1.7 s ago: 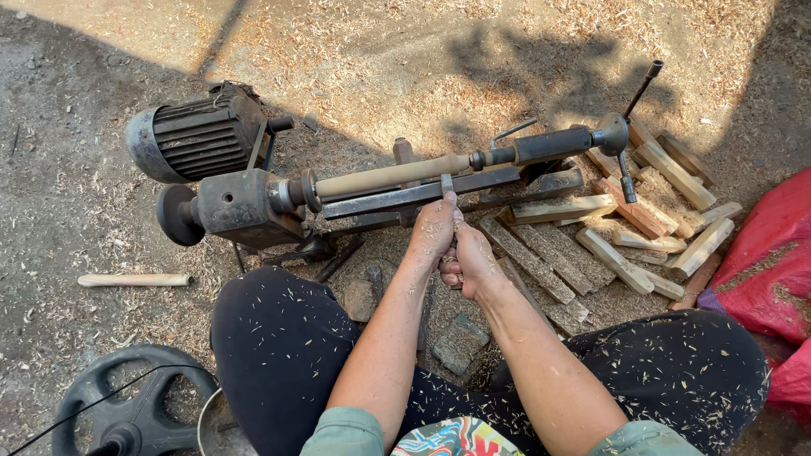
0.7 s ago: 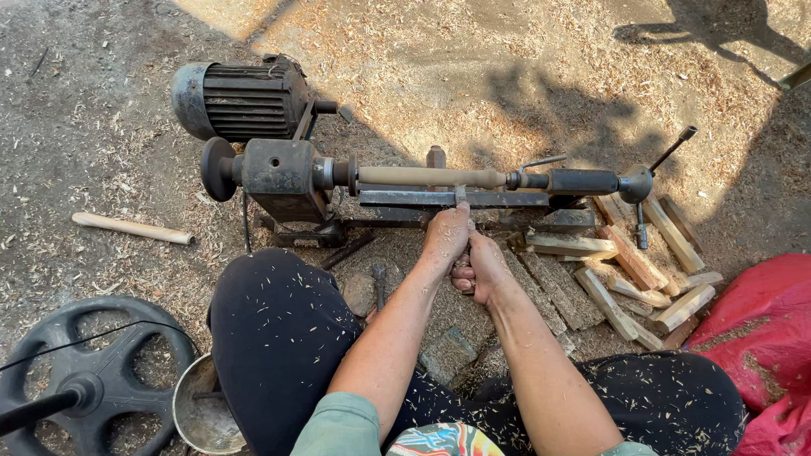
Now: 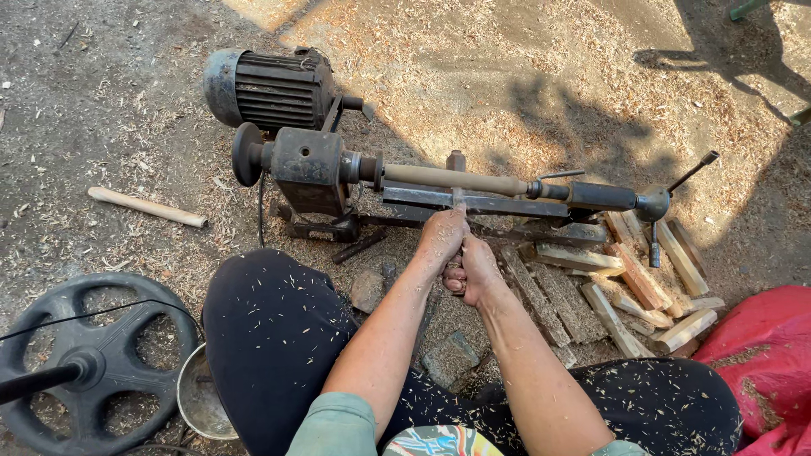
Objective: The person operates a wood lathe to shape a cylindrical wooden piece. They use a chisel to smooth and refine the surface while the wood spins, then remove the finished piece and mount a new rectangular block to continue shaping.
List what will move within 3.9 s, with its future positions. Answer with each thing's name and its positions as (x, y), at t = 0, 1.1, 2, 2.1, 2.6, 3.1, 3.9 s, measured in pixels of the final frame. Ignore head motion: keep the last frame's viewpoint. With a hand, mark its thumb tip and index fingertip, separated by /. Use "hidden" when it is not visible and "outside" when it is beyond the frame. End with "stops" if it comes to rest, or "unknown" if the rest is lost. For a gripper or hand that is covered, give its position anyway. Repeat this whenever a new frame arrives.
narrow steel turning chisel: (459, 203) (414, 192) (391, 187) (395, 191) (416, 192) (446, 200) (435, 280)
left hand: (460, 206)/(466, 232) (428, 197)/(433, 223) (396, 196)/(399, 220) (397, 196)/(400, 218) (410, 200)/(414, 219) (431, 210)/(431, 233) (403, 235)/(393, 245)
right hand: (465, 224)/(456, 247) (432, 214)/(423, 242) (398, 213)/(381, 230) (396, 215)/(380, 230) (406, 229)/(392, 238) (434, 228)/(419, 244) (394, 288)/(395, 287)

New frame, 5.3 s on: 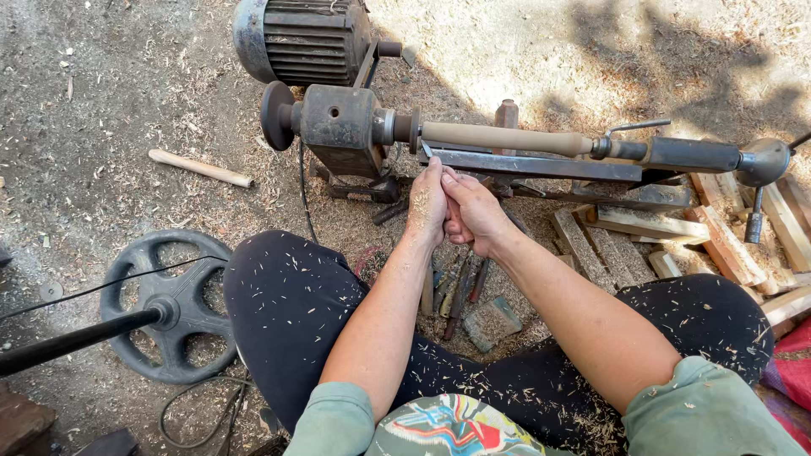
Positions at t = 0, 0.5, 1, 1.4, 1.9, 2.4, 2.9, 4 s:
thin pointed chisel: (430, 156) (433, 155) (437, 154) (483, 226) (460, 251) hidden hidden hidden
wide flat chisel with wooden handle: (427, 286) (427, 286) (427, 286) (427, 286) (429, 278) (452, 266) (422, 229) (438, 215)
left hand: (431, 158)/(452, 175) (431, 156)/(457, 173) (429, 158)/(463, 175) (454, 192)/(438, 228) (449, 192)/(426, 216) (446, 208)/(428, 224) (438, 160)/(454, 186) (441, 159)/(451, 183)
right hand: (445, 175)/(437, 186) (446, 172)/(443, 192) (446, 175)/(440, 190) (484, 225)/(495, 237) (422, 257)/(437, 241) (447, 241)/(451, 242) (446, 178)/(436, 186) (446, 176)/(427, 190)

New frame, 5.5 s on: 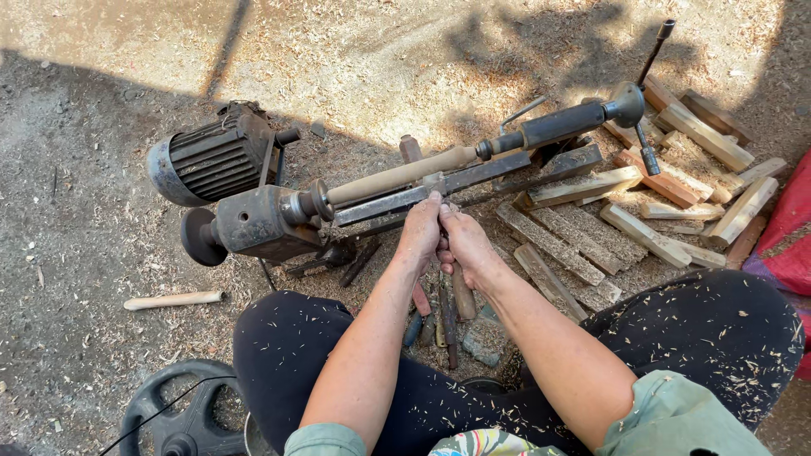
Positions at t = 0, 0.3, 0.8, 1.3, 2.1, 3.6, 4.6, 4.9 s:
wide flat chisel with wooden handle: (450, 251) (474, 247) (476, 245) (471, 245) (461, 252) (381, 289) (357, 289) (393, 277)
left hand: (433, 195)/(452, 212) (450, 194)/(470, 210) (453, 191)/(473, 209) (452, 190)/(471, 207) (448, 190)/(468, 208) (382, 214)/(401, 232) (359, 212)/(377, 234) (384, 205)/(402, 221)
right hand: (444, 206)/(437, 229) (461, 206)/(456, 226) (463, 202)/(454, 224) (462, 202)/(451, 222) (457, 203)/(451, 224) (390, 227)/(388, 251) (367, 225)/(358, 250) (394, 217)/(386, 237)

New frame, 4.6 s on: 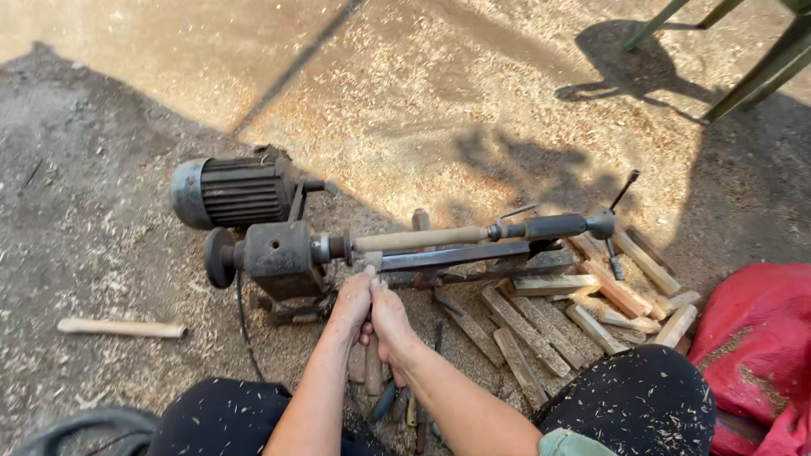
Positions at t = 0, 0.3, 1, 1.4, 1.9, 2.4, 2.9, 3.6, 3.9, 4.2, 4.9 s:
wide flat chisel with wooden handle: (374, 327) (398, 323) (483, 327) (455, 354) (467, 379) stops
metal lathe tool rest bar: (450, 256) (450, 256) (450, 256) (450, 256) (434, 265) (441, 316) (453, 317) stops
folded sheet of sandpaper: (451, 418) (451, 418) (451, 418) (451, 418) (451, 418) (462, 443) (456, 356) (406, 287) (409, 263) (416, 253) (429, 263)
left hand: (370, 264)/(381, 288) (391, 263)/(402, 281) (459, 308)/(446, 329) (403, 338)/(388, 344) (359, 373)/(357, 369) (461, 429)/(461, 421) (456, 311)/(452, 310) (407, 222)/(387, 227) (423, 233)/(414, 252) (428, 226)/(428, 240) (442, 247)/(440, 245)
right hand: (376, 277)/(362, 299) (398, 276)/(387, 292) (471, 310)/(474, 321) (458, 323)/(459, 321) (417, 305)/(421, 309) (437, 356)/(446, 360) (479, 341)/(476, 314) (411, 291)/(415, 293) (409, 269)/(413, 273) (422, 258)/(426, 264) (439, 266)/(444, 269)

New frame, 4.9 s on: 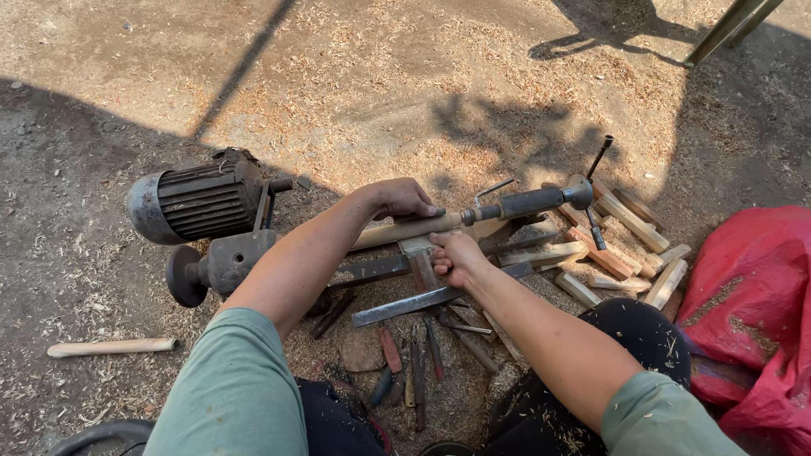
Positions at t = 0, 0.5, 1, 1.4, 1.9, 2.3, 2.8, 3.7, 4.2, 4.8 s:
folded sheet of sandpaper: (419, 233) (372, 238) (348, 245) (388, 235) (417, 232) (428, 226) (422, 220) (411, 226) (370, 240) (346, 242)
left hand: (432, 214)/(431, 211) (390, 217)/(384, 225) (367, 211)/(366, 224) (402, 203)/(398, 218) (431, 207)/(433, 218) (440, 203)/(443, 223) (437, 183)/(435, 210) (435, 200)/(431, 215) (399, 206)/(393, 224) (378, 209)/(375, 220)
right hand: (432, 233)/(437, 236) (384, 241)/(391, 247) (361, 246)/(366, 250) (403, 239)/(409, 244) (431, 233)/(437, 238) (435, 232)/(441, 237) (432, 233)/(436, 237) (425, 231)/(427, 239) (383, 241)/(390, 252) (363, 245)/(371, 254)

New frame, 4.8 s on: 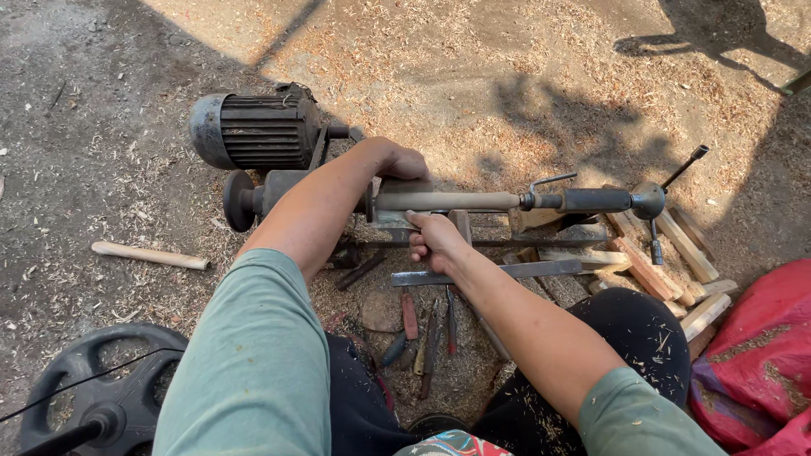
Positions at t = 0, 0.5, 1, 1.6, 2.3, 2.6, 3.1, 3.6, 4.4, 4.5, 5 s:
folded sheet of sandpaper: (398, 206) (429, 213) (463, 217) (440, 217) (401, 212) (404, 213) (462, 214) (454, 215) (406, 211) (410, 213) (442, 212)
left hand: (427, 183)/(420, 193) (461, 189)/(448, 205) (492, 192)/(475, 206) (472, 192)/(455, 210) (430, 186)/(415, 195) (437, 190)/(422, 204) (490, 198)/(473, 215) (482, 188)/(467, 198) (413, 185)/(399, 188) (415, 186)/(401, 191) (458, 187)/(432, 193)
right hand: (408, 214)/(414, 225) (442, 220)/(444, 231) (473, 219)/(480, 231) (452, 219)/(454, 229) (410, 217)/(415, 228) (418, 217)/(420, 230) (473, 217)/(479, 230) (465, 216)/(471, 228) (416, 218)/(424, 231) (417, 218)/(425, 231) (454, 219)/(459, 234)

